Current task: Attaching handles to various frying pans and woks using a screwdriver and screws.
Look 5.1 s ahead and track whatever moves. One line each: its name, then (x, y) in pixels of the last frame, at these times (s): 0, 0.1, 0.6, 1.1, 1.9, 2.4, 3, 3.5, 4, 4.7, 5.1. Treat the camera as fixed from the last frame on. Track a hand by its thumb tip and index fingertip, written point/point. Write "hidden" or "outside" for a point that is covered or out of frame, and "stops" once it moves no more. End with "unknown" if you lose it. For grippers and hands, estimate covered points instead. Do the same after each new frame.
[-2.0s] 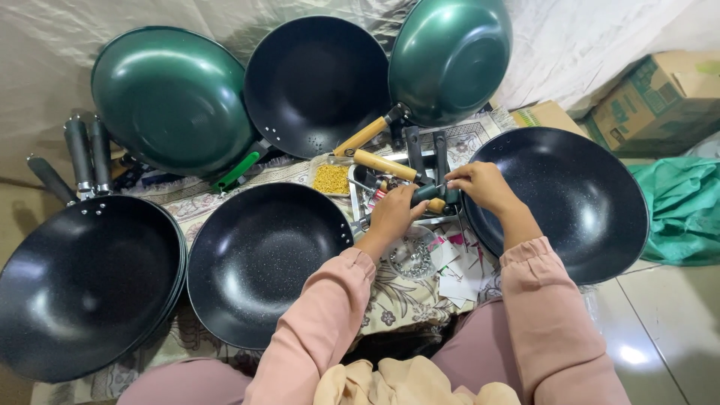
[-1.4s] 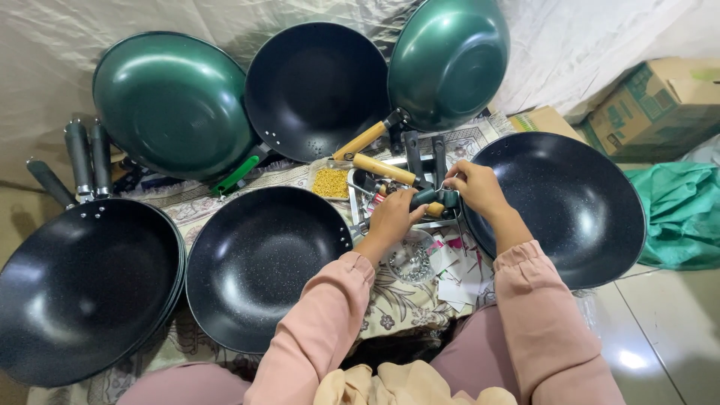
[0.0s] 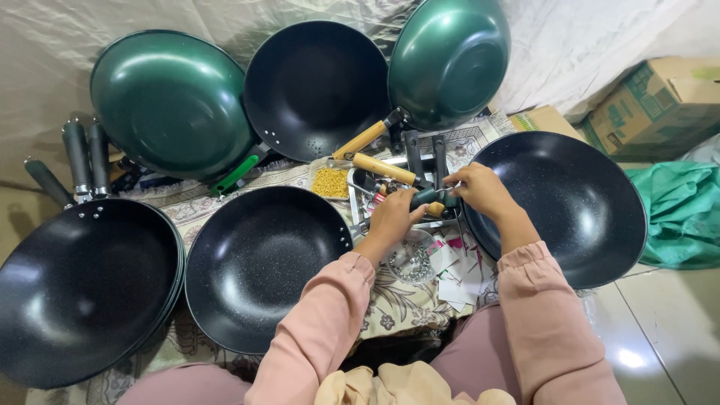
right hand: (451, 196)/(449, 184) (449, 190)/(448, 183) (459, 188)/(453, 181) (451, 184)/(449, 178) (448, 183)/(446, 178) (447, 189)/(447, 182) (445, 185)/(446, 185) (450, 187)/(450, 186) (459, 188)/(451, 186) (445, 182)/(447, 178) (451, 198)/(446, 181)

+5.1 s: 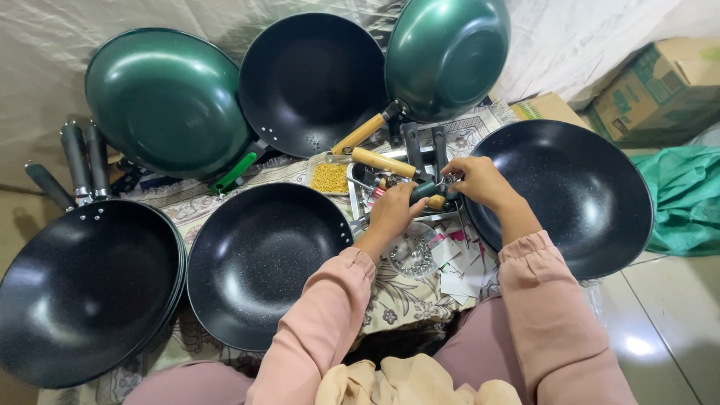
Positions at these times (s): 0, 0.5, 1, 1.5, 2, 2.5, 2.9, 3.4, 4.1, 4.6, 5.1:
right hand: (450, 193)/(445, 175) (449, 179)/(445, 174) (450, 175)/(448, 172) (450, 180)/(449, 171) (453, 190)/(452, 177) (448, 181)/(447, 174) (452, 190)/(451, 176) (445, 176)/(448, 175) (447, 172)/(446, 174) (447, 173)/(446, 176) (449, 188)/(448, 177)

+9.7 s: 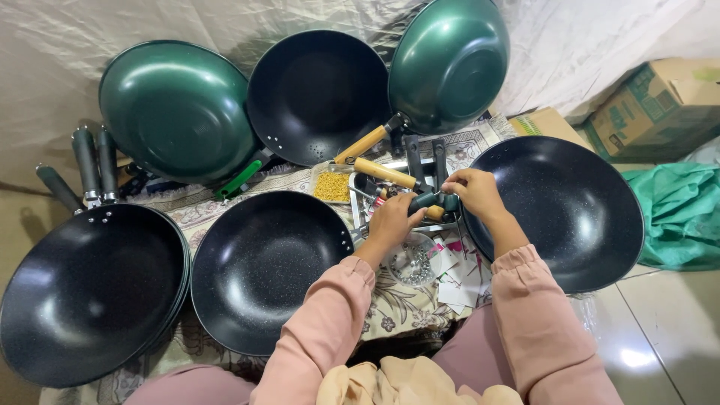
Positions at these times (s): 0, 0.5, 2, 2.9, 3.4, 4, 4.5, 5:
right hand: (444, 189)/(447, 185) (444, 193)/(447, 186) (446, 194)/(448, 190) (452, 204)/(451, 188) (447, 193)/(448, 188) (453, 200)/(449, 188) (449, 192)/(448, 184) (452, 198)/(450, 188)

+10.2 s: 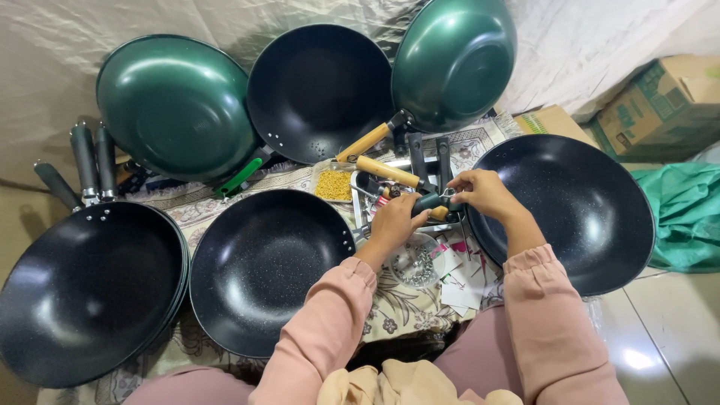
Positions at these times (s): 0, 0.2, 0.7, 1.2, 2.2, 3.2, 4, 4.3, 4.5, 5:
right hand: (453, 204)/(452, 189) (451, 199)/(451, 192) (448, 190)/(452, 193) (445, 187)/(450, 197) (443, 189)/(452, 192) (458, 195)/(450, 191) (457, 198)/(454, 194) (451, 191)/(451, 183) (451, 194)/(452, 187) (451, 188)/(450, 190)

